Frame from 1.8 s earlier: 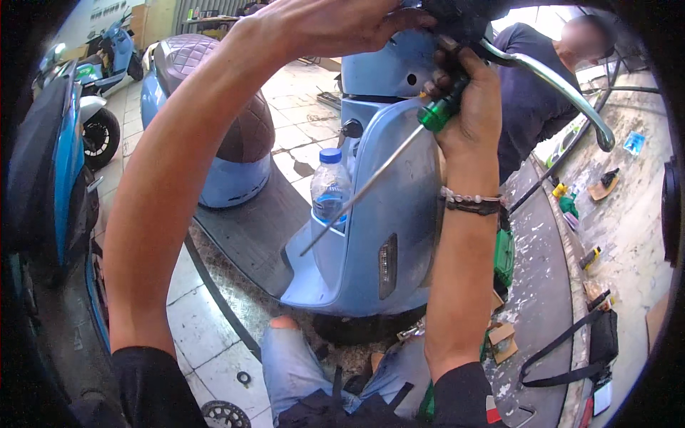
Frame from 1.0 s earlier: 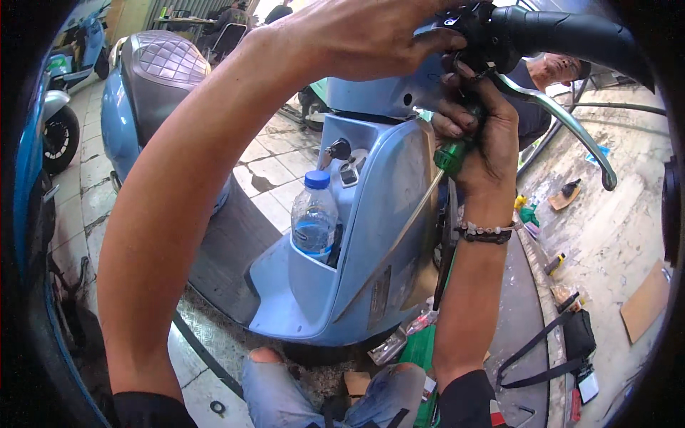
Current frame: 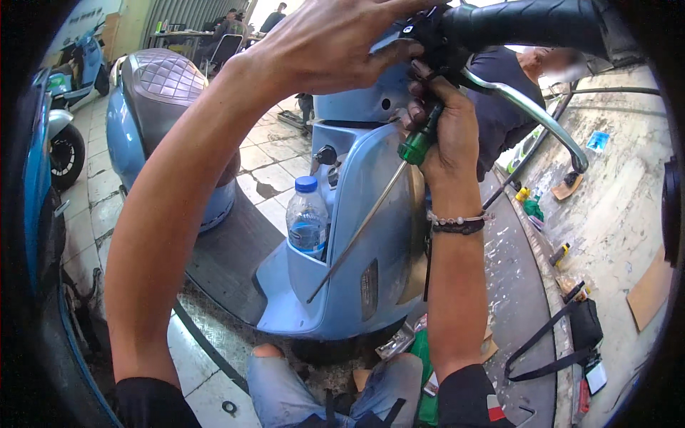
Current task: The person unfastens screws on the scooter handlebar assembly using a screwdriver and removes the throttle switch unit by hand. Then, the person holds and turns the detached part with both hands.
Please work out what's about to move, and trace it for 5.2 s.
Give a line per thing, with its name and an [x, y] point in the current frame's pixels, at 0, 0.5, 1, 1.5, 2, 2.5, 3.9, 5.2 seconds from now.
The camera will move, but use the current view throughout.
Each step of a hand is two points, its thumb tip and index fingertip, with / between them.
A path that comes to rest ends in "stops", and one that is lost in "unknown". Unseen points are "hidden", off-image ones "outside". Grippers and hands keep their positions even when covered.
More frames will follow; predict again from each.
green-handled screwdriver: [412, 151] [412, 154] [415, 158] [390, 154] [381, 146] [408, 157] [427, 168] [422, 164]
black throttle grip with switch unit: [476, 27] [446, 30] [418, 33] [405, 25] [378, 12] [436, 22] [505, 45] [501, 45]
left hand: [412, 49]/outside [422, 74]/outside [400, 62]/[413, 0] [366, 39]/[375, 4] [340, 41]/[346, 0] [399, 60]/[385, 13] [412, 71]/[418, 15] [422, 74]/[416, 15]
right hand: [426, 70]/[417, 69] [427, 74]/[414, 72] [425, 73]/[406, 79] [418, 68]/[401, 66] [413, 61]/[389, 63] [425, 71]/[409, 69] [461, 87]/[448, 100] [446, 81]/[434, 84]

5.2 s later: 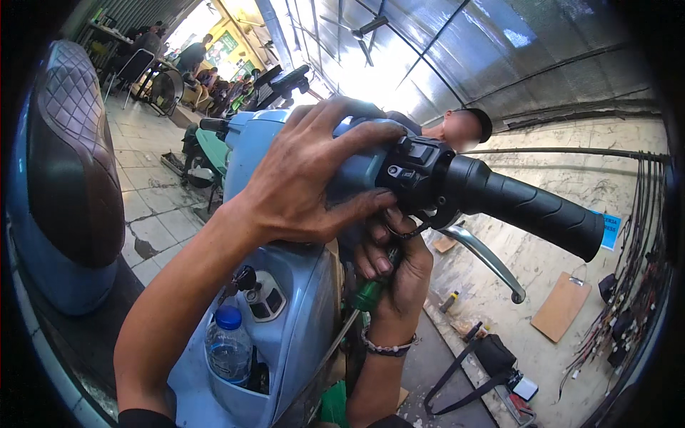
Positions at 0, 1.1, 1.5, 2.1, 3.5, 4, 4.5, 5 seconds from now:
green-handled screwdriver: [366, 297] [355, 289] [353, 289] [307, 277] [380, 224] [366, 216] [351, 200] [349, 202]
black throttle grip with switch unit: [476, 185] [461, 176] [443, 158] [425, 100] [428, 94] [434, 121] [412, 81] [422, 101]
left hand: [381, 199]/[395, 126] [367, 191]/[382, 119] [378, 189]/[416, 109] [409, 170]/[404, 129] [353, 130]/[356, 110] [402, 177]/[417, 156] [347, 151]/[374, 128] [382, 156]/[393, 138]
right hand: [401, 208]/[384, 207] [391, 201]/[371, 198] [387, 198]/[367, 207] [362, 178]/[329, 187] [433, 160]/[414, 152] [415, 140]/[396, 129] [403, 126]/[384, 114] [405, 129]/[385, 116]

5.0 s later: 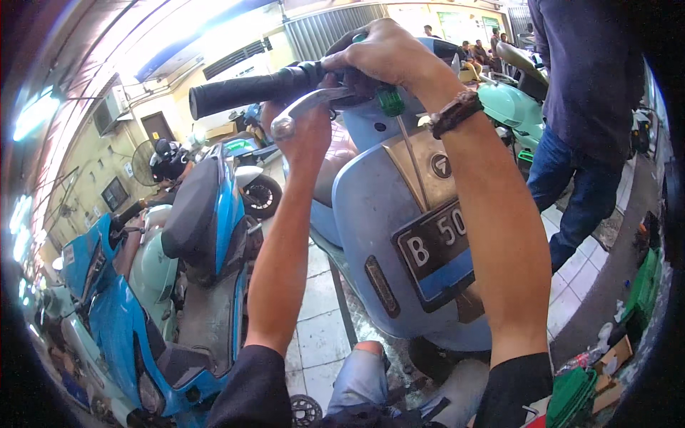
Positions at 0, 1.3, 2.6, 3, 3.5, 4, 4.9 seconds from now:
green-handled screwdriver: [392, 105] [402, 113] [342, 112] [322, 82] [295, 81] [282, 91] [364, 183]
black throttle grip with switch unit: [273, 87] [269, 91] [283, 127] [284, 120] [300, 116] [292, 123] [274, 118]
left hand: [332, 84]/[316, 78] [327, 70]/[309, 71] [280, 138]/[297, 119] [300, 120]/[321, 160] [301, 118]/[334, 166] [318, 135]/[330, 162] [309, 98]/[328, 148]
right hand: [333, 55]/[341, 52] [353, 50]/[351, 51] [314, 102]/[338, 109] [300, 81]/[339, 93] [291, 98]/[330, 88] [283, 105]/[328, 95] [350, 157]/[350, 180]

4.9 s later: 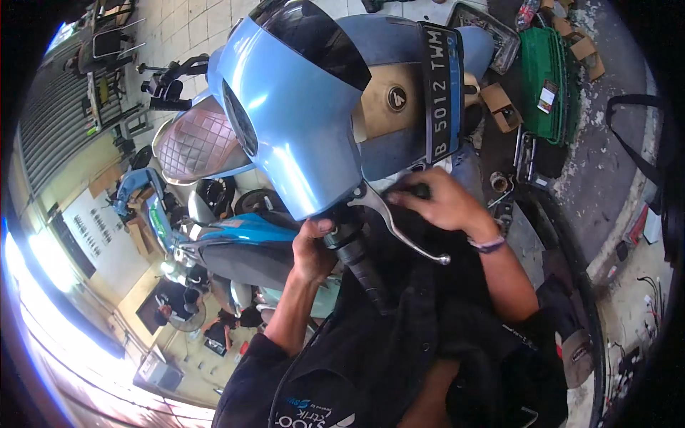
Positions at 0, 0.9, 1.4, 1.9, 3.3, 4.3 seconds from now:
green-handled screwdriver: [417, 193] [421, 183] [422, 178] [557, 178] [517, 134] [530, 147]
right hand: [394, 195]/[394, 189] [353, 186]/[357, 179] [356, 193]/[359, 179] [614, 126]/[593, 133] [563, 87]/[548, 76] [570, 124]/[550, 90]

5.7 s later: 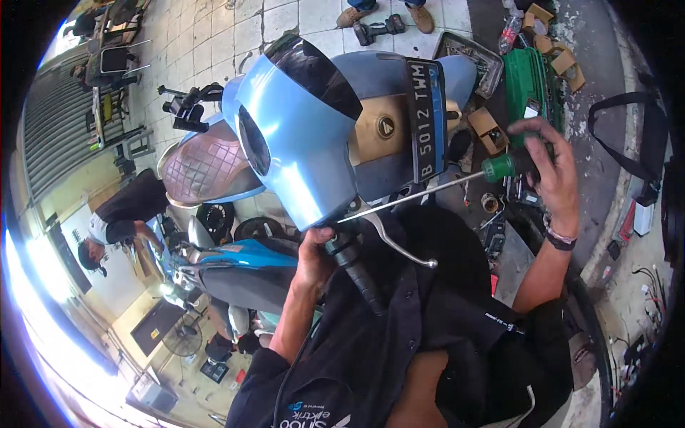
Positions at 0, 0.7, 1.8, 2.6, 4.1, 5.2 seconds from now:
right hand: [523, 143]/[516, 124] [535, 145]/[524, 110] [523, 146]/[516, 131] [526, 144]/[519, 126] [513, 158]/[516, 127] [488, 180]/[517, 140]

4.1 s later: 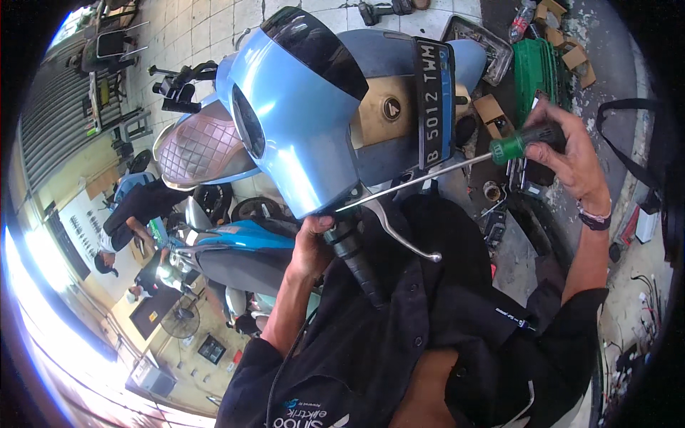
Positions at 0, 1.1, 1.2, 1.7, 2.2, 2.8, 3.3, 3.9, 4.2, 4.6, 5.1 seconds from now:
green-handled screwdriver: [503, 151] [503, 150] [504, 140] [529, 186] [487, 151] [484, 145] [483, 136] stops
black throttle grip with switch unit: [349, 249] [349, 250] [350, 244] [358, 225] [357, 217] [354, 214] [352, 222] [353, 228] stops
left hand: [326, 216]/[346, 194] [327, 216]/[344, 194] [329, 211]/[346, 193] [311, 204]/[344, 190] [343, 195]/[350, 177] [345, 191]/[356, 170] [344, 197]/[355, 176] [305, 216]/[329, 196] [325, 199]/[332, 191] [326, 195]/[340, 194] [322, 197]/[343, 193]
right hand: [527, 152]/[530, 119] [500, 173]/[532, 134] [495, 166]/[532, 127] [516, 190]/[532, 175] [475, 160]/[487, 145] [475, 157]/[482, 132] [499, 136]/[493, 120] [496, 118]/[488, 119] [500, 123]/[495, 117] [500, 124]/[495, 122] [506, 122]/[494, 116]

